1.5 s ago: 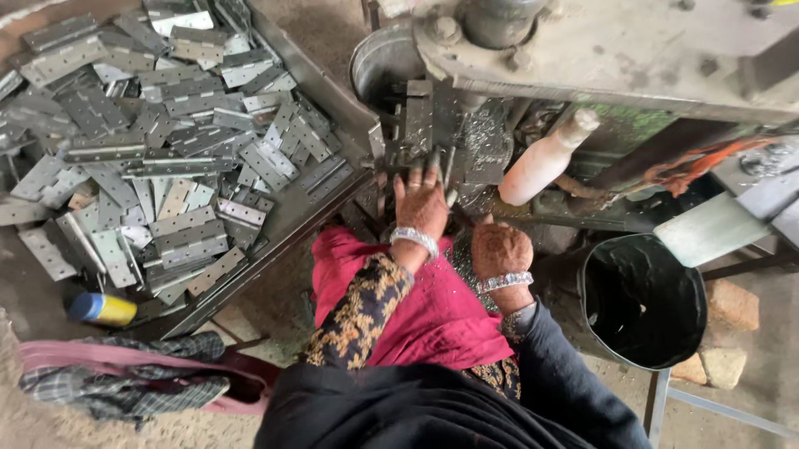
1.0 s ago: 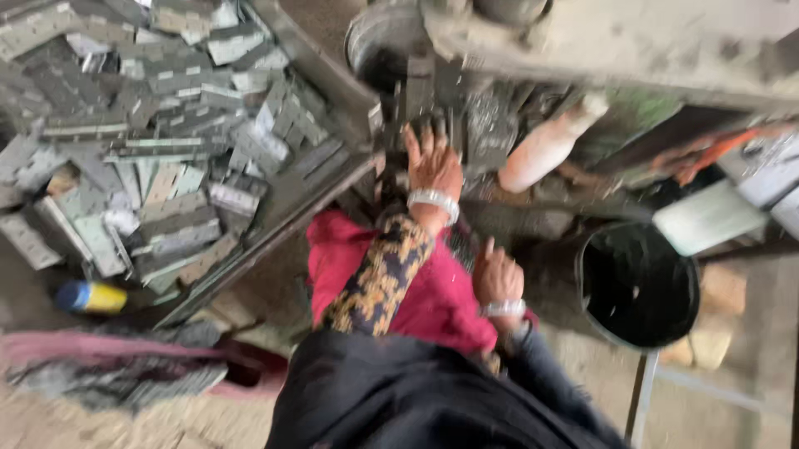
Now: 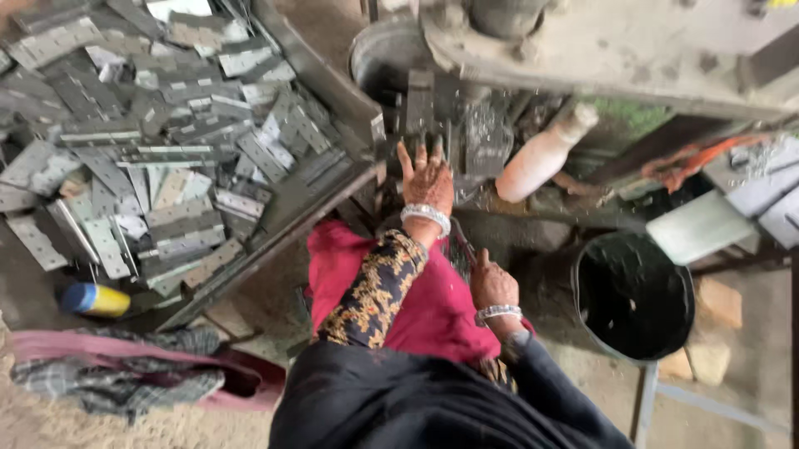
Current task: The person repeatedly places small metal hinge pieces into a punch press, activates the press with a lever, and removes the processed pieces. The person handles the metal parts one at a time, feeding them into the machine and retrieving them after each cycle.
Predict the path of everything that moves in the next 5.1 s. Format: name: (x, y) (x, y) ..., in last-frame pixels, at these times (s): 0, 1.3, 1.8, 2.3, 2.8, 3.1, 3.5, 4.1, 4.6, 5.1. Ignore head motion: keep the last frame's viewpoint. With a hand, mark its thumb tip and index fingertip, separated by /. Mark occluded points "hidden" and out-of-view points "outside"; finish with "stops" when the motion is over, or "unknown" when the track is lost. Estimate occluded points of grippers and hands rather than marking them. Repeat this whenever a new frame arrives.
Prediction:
metal press lever: (464, 242) (465, 245) (463, 202) (467, 215) (468, 220) (468, 218) (470, 223) stops
steel hinge: (441, 140) (447, 105) stops
steel hinge: hidden hidden hidden hidden (321, 142) (306, 124) (304, 152) (444, 167) (443, 143) (444, 140)
left hand: (447, 168)/(443, 157) (452, 135)/(447, 122) (336, 165)/(321, 149) (344, 162)/(318, 137) (332, 141)/(294, 127) (339, 127)/(311, 116) (315, 143)/(310, 137) (426, 159)/(431, 137) (458, 168)/(444, 151) (453, 164)/(442, 155)
right hand: (472, 260)/(481, 255) (473, 267)/(483, 256) (484, 205)/(489, 205) (489, 226)/(494, 230) (488, 230)/(494, 233) (489, 235)/(493, 229) (487, 231)/(493, 241) (485, 237)/(486, 233) (486, 237)/(491, 226) (486, 242)/(490, 235)

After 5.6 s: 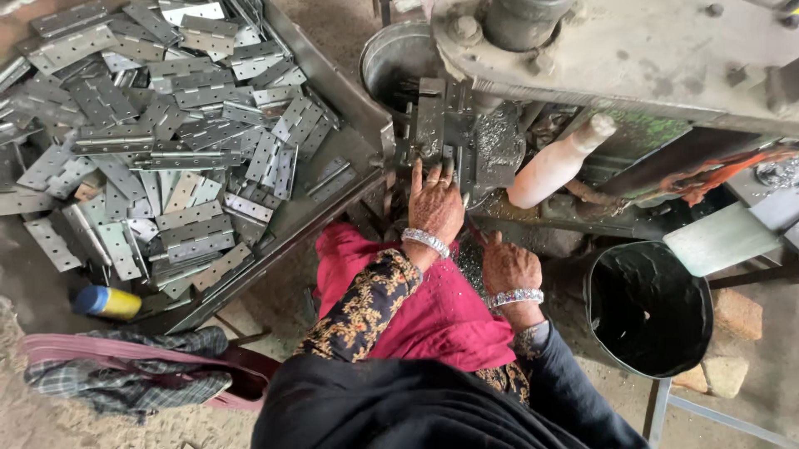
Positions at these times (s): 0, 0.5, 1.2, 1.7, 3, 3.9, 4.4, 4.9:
metal press lever: (476, 232) (477, 232) (476, 240) (476, 234) (491, 212) (476, 257) stops
steel hinge: (454, 162) (455, 171) (453, 147) (453, 131) (465, 129) (457, 151) stops
left hand: (466, 184)/(453, 175) (469, 195)/(452, 191) (462, 167)/(455, 158) (456, 158)/(451, 150) (478, 163)/(474, 152) (464, 171)/(453, 160) (466, 171)/(451, 156) (464, 168)/(457, 154)
right hand: (494, 249)/(498, 249) (494, 244)/(498, 249) (491, 259)/(496, 241) (492, 255)/(498, 264) (491, 220)/(499, 235) (484, 270)/(493, 263) (483, 271)/(491, 258) (487, 264)/(491, 248)

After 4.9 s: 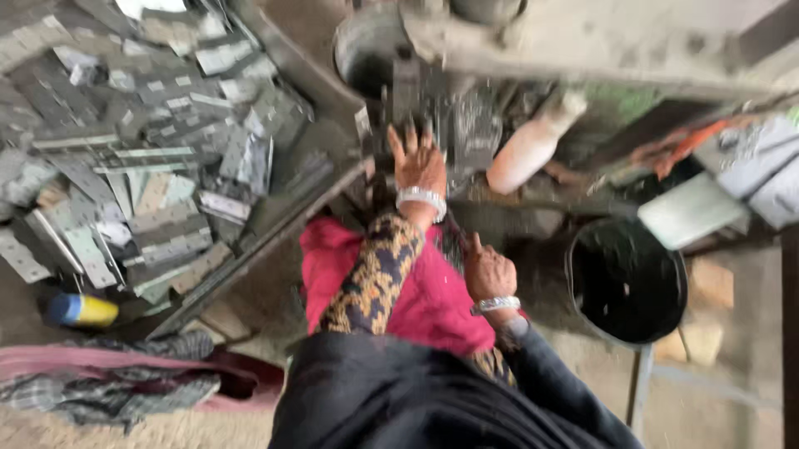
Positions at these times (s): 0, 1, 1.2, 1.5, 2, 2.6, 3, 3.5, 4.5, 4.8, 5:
metal press lever: (458, 234) (456, 218) (456, 235) (462, 228) (457, 197) (461, 217) (460, 237) (461, 245) (458, 239) (459, 242) (461, 235)
steel hinge: (436, 131) (431, 104) (430, 95) (434, 97) (434, 97) (434, 97) (434, 97) hidden hidden hidden hidden
steel hinge: hidden (260, 162) (260, 162) (260, 162) (261, 153) (432, 162) (433, 126) (434, 133) (432, 120) (432, 99) (433, 101)
left hand: (442, 152)/(434, 139) (437, 142)/(430, 132) (439, 128)/(431, 112) (432, 163)/(422, 136) (254, 148)/(256, 156) (452, 181)/(433, 170) (449, 141)/(428, 125) (440, 161)/(432, 145) (436, 140)/(432, 126) (437, 118)/(434, 101) (440, 133)/(431, 124)
right hand: (470, 247)/(473, 230) (472, 237)/(475, 220) (467, 257)/(475, 234) (477, 255)/(480, 227) (473, 205)/(490, 204) (476, 231)/(479, 220) (469, 255)/(483, 242) (462, 259)/(476, 255) stops

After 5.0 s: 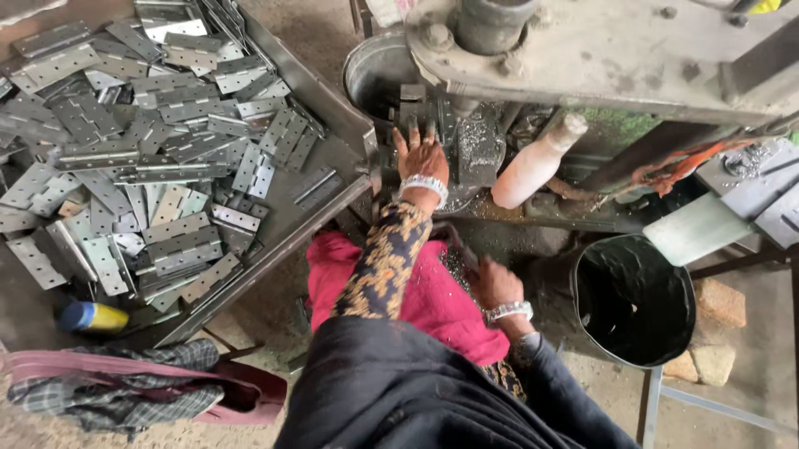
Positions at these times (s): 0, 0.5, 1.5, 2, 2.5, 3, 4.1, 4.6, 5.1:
metal press lever: (466, 252) (465, 240) (461, 241) (458, 235) (462, 243) (461, 236) (469, 239) (465, 231) (465, 231)
steel hinge: (438, 122) (450, 134) (447, 171) (438, 142) (435, 150) (434, 128) (438, 118) stops
steel hinge: (316, 188) (316, 188) (316, 188) (316, 188) (316, 188) (316, 188) (327, 181) (320, 176) (436, 160)
left hand: (445, 152)/(437, 144) (462, 156)/(457, 141) (460, 190)/(437, 178) (444, 158)/(438, 151) (442, 172)/(438, 164) (440, 156)/(435, 155) (336, 186)/(329, 169) (331, 185)/(312, 155) (446, 179)/(436, 168)
right hand: (466, 270)/(482, 268) (459, 256)/(479, 242) (468, 247)/(480, 255) (469, 240)/(476, 248) (473, 241)/(485, 266) (481, 260)/(476, 242) (486, 215)/(493, 207) (478, 214)/(490, 213) (470, 233)/(490, 222)

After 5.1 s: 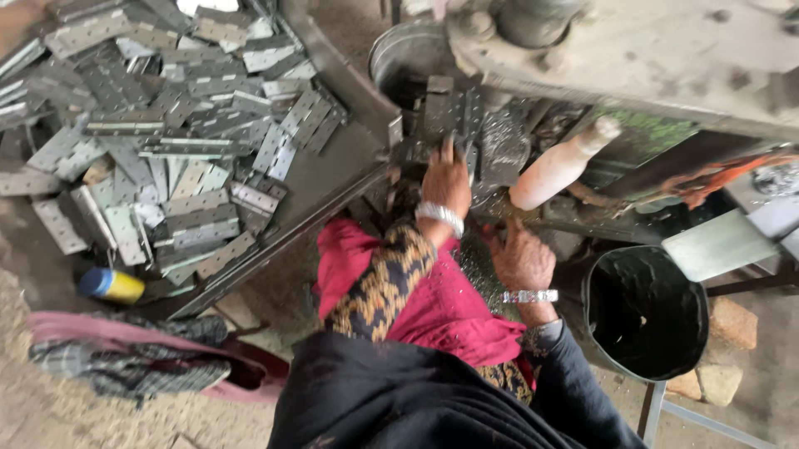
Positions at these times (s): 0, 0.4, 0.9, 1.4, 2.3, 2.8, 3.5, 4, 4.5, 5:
metal press lever: (482, 228) (480, 231) (479, 238) (475, 249) (472, 248) (484, 239) (477, 230) (478, 238) (475, 232) (473, 242)
steel hinge: (459, 155) (458, 144) (460, 144) (461, 136) (462, 113) (439, 174) (464, 150) (463, 140) (463, 127) (463, 113)
left hand: (467, 175)/(458, 162) (467, 168)/(456, 155) (464, 175)/(458, 163) (467, 159)/(460, 147) (468, 135)/(463, 122) (462, 199)/(460, 179) (475, 171)/(455, 157) (468, 171)/(459, 170) (463, 151)/(458, 143) (464, 150)/(457, 146)
right hand: (488, 231)/(509, 222) (488, 231)/(497, 232) (494, 250)/(490, 221) (490, 242)/(496, 263) (482, 252)/(488, 277) (505, 222)/(521, 213) (481, 238)/(497, 243) (491, 254)/(490, 246) (492, 253)/(493, 233) (487, 260)/(486, 241)

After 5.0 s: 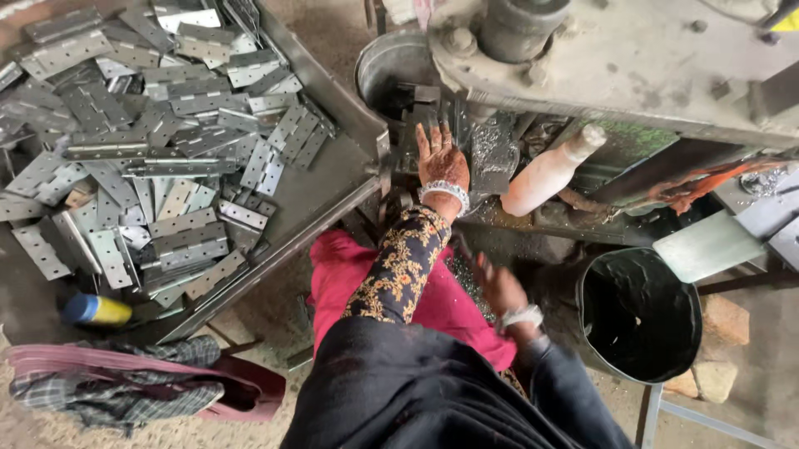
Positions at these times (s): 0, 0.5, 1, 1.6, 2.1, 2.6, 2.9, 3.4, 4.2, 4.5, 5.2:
steel hinge: (263, 168) (263, 168) (263, 168) (248, 183) (260, 176) (449, 178) (455, 177) (451, 159) (448, 133) (448, 122) (444, 184)
left hand: (454, 159)/(447, 155) (356, 172)/(346, 155) (340, 175)/(328, 162) (288, 174)/(261, 151) (289, 176)/(263, 168) (445, 188)/(449, 173) (461, 204)/(443, 193) (456, 181)/(451, 175) (452, 162)/(446, 146) (450, 159)/(449, 141) (456, 199)/(455, 185)
right hand: (481, 267)/(479, 249) (499, 226)/(514, 209) (494, 223)/(507, 219) (493, 227)/(504, 227) (490, 228)/(501, 220) (472, 249)/(490, 248) (467, 252)/(487, 251) (473, 261)/(481, 272) (480, 261)/(484, 250) (481, 260)/(484, 238) (502, 221)/(517, 214)

